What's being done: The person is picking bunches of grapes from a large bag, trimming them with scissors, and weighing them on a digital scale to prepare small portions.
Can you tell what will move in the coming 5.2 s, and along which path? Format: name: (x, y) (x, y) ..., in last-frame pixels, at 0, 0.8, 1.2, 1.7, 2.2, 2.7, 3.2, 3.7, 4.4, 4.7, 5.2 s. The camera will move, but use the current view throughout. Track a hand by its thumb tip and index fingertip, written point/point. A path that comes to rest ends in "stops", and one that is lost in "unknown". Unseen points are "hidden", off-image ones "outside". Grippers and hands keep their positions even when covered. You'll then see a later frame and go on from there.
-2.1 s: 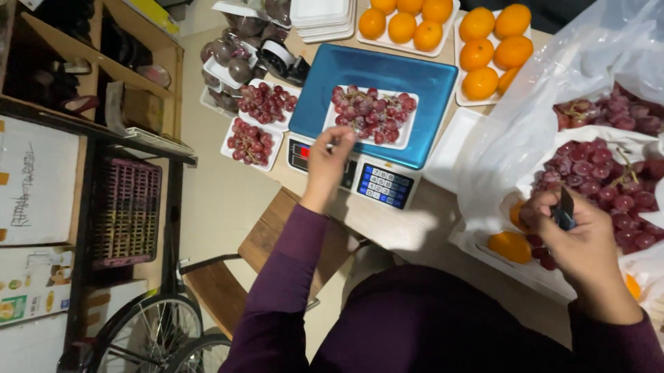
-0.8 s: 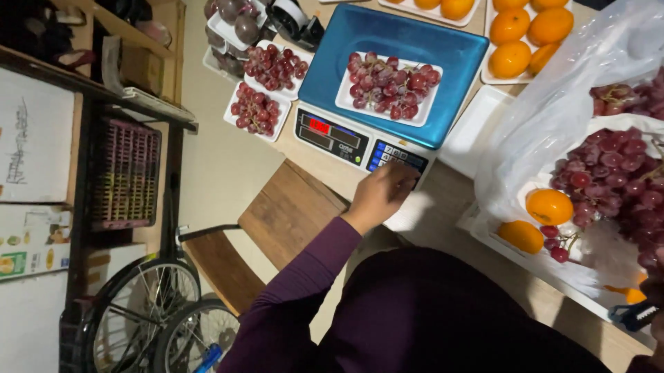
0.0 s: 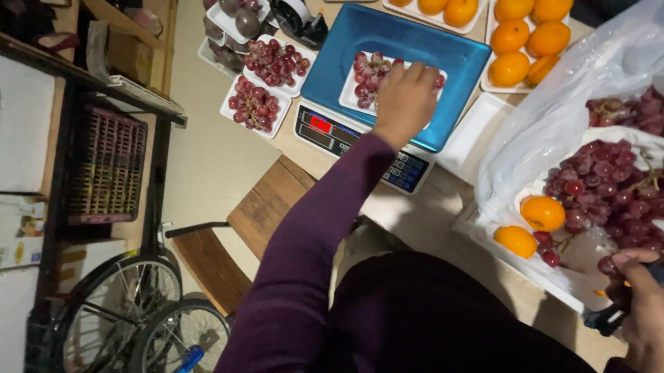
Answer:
white foam tray filled with red grapes: (386, 85) (386, 85) (386, 85) (386, 85) (386, 85) (386, 85) (386, 85) (386, 85) (386, 85) (396, 94) (383, 45)
blue-handled utility knife: (626, 304) (477, 112) (456, 78) (452, 76) (387, 158) (424, 197) (442, 196) (633, 302) (468, 141) (458, 136) (456, 91)
single red grape: (608, 265) (451, 90) (453, 35) (433, 82) (427, 111) (420, 146) (412, 188) hidden hidden hidden hidden
left hand: (432, 90)/(433, 78) (301, 154)/(308, 151) (277, 173)/(282, 170) (299, 170)/(299, 166) (374, 186)/(373, 166) (401, 181)/(403, 178) (395, 178)/(402, 178) (325, 105)/(321, 94) (360, 98)/(360, 84) (353, 102)/(359, 90) (347, 59)/(348, 49)
right hand: (619, 259)/(621, 260) (462, 83)/(460, 87) (454, 37)/(451, 38) (438, 73)/(443, 71) (359, 172)/(363, 159) (393, 205)/(395, 183) (406, 197)/(415, 177) (599, 274)/(616, 280) (451, 130)/(454, 125) (441, 128)/(447, 119) (434, 83)/(440, 72)

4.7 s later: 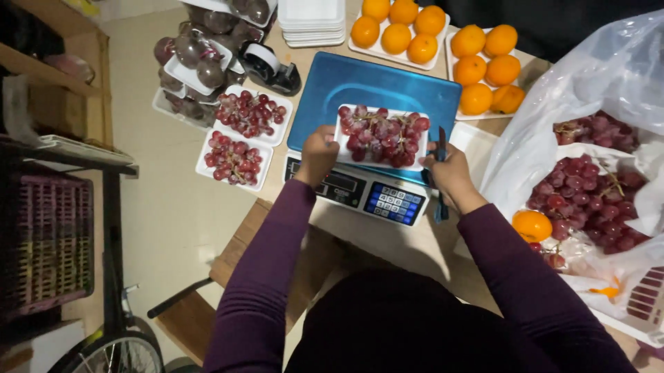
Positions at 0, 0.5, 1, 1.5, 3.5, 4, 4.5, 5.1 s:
white foam tray filled with red grapes: (382, 137) (368, 97) (326, 11) (323, 13) (319, 5) stops
blue-handled utility knife: (441, 166) (437, 129) (387, 25) (373, 17) hidden hidden hidden outside
white foam tray: (472, 150) hidden hidden hidden (361, 125) (367, 113) stops
left hand: (333, 143)/(337, 131) (323, 105)/(321, 94) (287, 23)/(287, 4) (285, 32)/(288, 8) (393, 136)/(393, 115) (444, 129)/(442, 97) (518, 230)/(525, 220) (535, 221)/(539, 210)
right hand: (424, 160)/(427, 151) (415, 123)/(418, 112) (369, 37)/(373, 23) (362, 32)/(365, 20) unknown

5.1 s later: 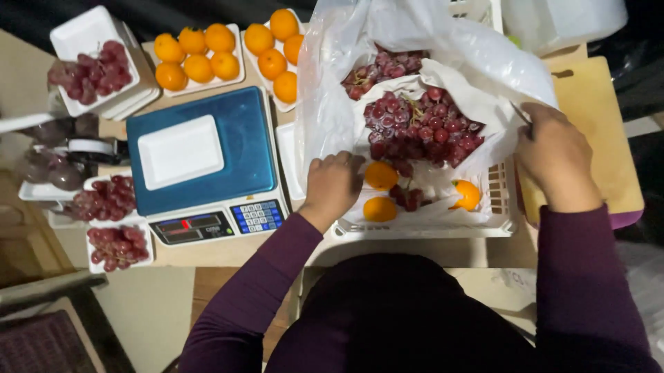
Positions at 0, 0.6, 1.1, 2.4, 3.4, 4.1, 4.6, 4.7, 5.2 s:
blue-handled utility knife: (525, 120) (556, 198) (410, 102) (480, 131) (470, 122) (491, 104) (499, 100) (495, 101) (474, 160)
small sprig of red grapes: hidden hidden hidden (454, 142) (465, 117) (442, 142) (442, 138) (440, 139) (429, 155)
green grape stem piece: hidden hidden hidden hidden (463, 55) (396, 80) (412, 72) (404, 67) (382, 92)
left hand: (361, 175)/(364, 162) (391, 137)/(388, 102) (384, 145)/(375, 121) (377, 126)/(375, 127) (364, 128)/(361, 129) (404, 107)/(419, 113) (391, 95)/(436, 116) (403, 116)/(421, 108) (414, 129)/(415, 130)
right hand: (527, 132)/(524, 105) (534, 188)/(520, 170) (406, 107)/(412, 98) (466, 130)/(460, 127) (478, 81)/(465, 66) (455, 93)/(452, 83) (458, 82)/(456, 73) (455, 81)/(453, 72) (473, 112)/(426, 103)

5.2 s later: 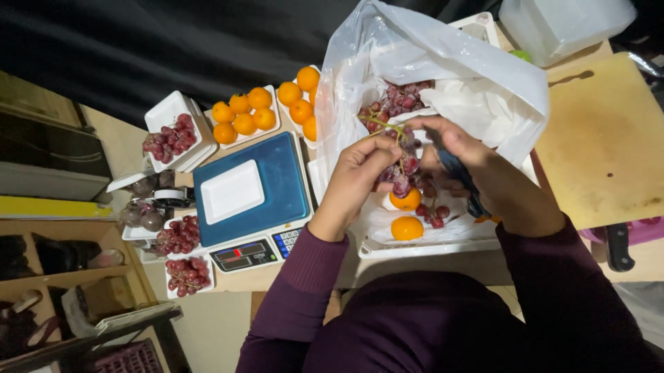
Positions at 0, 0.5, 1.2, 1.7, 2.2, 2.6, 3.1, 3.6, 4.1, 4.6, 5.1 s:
blue-handled utility knife: (456, 171) (453, 195) (559, 200) (614, 202) (433, 150) (551, 164) (566, 201) (589, 222) (515, 203) (463, 169) (465, 168)
small sprig of red grapes: (403, 171) (397, 186) (452, 184) (349, 128) (337, 145) (233, 192) (213, 204) stops
green grape stem piece: (380, 123) (399, 143) (504, 143) (576, 143) stops
left hand: (396, 151)/(399, 152) (397, 171)/(404, 168) (418, 170)/(420, 174) (329, 130)/(350, 112) (329, 143)/(348, 121) (229, 171)/(229, 177) (265, 171)/(266, 152) (422, 168)/(421, 177) (386, 133)/(399, 139) (373, 135)/(394, 138) (388, 143)/(414, 139)
right hand: (441, 130)/(409, 128) (422, 175)/(403, 155) (530, 133)/(526, 121) (625, 160)/(639, 153) (397, 155)/(392, 125) (523, 143)/(525, 135) (540, 183)/(539, 174) (564, 200)/(564, 193) (496, 184)/(491, 172) (445, 140)/(437, 136) (454, 137)/(452, 142)

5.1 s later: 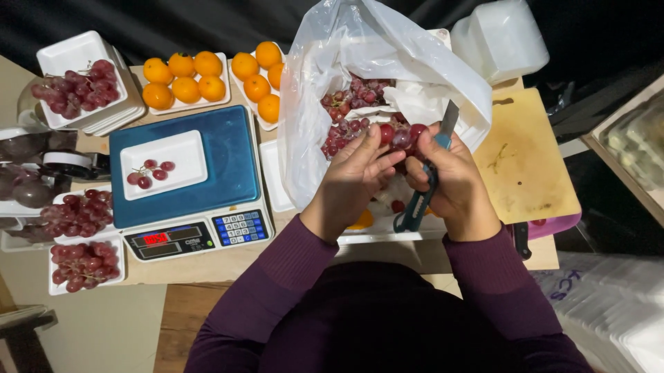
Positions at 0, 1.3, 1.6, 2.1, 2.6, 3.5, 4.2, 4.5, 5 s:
blue-handled utility knife: (432, 164) (434, 171) (441, 167) (450, 170) (411, 192) (404, 199) (398, 211) (408, 205) (427, 195)
long-stemmed sprig of red grapes: (400, 137) (396, 140) (396, 139) (388, 153) (383, 182) (375, 194) (371, 197) (378, 192) (385, 185)
left hand: (376, 127)/(391, 130) (399, 150)/(394, 125) (388, 144)/(394, 127) (386, 154)/(386, 129) (388, 203)/(395, 189) (386, 206)/(384, 190) (384, 212)/(383, 192) (373, 206)/(373, 191) (386, 191)/(385, 183)
right hand: (426, 134)/(423, 138) (411, 156)/(411, 144) (410, 158)/(415, 141) (418, 169)/(419, 149) (387, 211)/(390, 181) (384, 212)/(390, 182) (384, 218)/(380, 197) (399, 209)/(401, 198) (396, 192)/(404, 175)

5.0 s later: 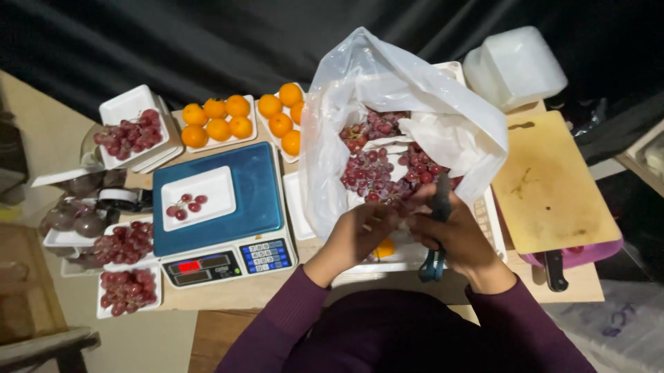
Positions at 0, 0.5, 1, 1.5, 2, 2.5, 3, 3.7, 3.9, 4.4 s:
blue-handled utility knife: (439, 223) (417, 226) (486, 224) (503, 237) (440, 223) (412, 208) (420, 209) (410, 214) (402, 222) (397, 242)
long-stemmed sprig of red grapes: (399, 212) (355, 253) (355, 253) (361, 251) (371, 202) (369, 195) (378, 199) (390, 202) (381, 207) hidden
left hand: (398, 219)/(397, 211) (323, 211)/(330, 209) (246, 190)/(233, 173) (360, 248)/(358, 248) (344, 182)/(354, 185) (335, 183)/(341, 183) (364, 197)/(375, 197) (373, 213)/(383, 210) (374, 220)/(385, 225) (374, 236)/(383, 241)
right hand: (407, 220)/(415, 203) (401, 225)/(391, 196) (466, 210)/(470, 193) (484, 225)/(487, 210) (415, 217)/(410, 200) (377, 209)/(380, 183) (391, 209)/(391, 188) (378, 225)/(380, 208) (380, 226)/(383, 220) (390, 249)/(383, 224)

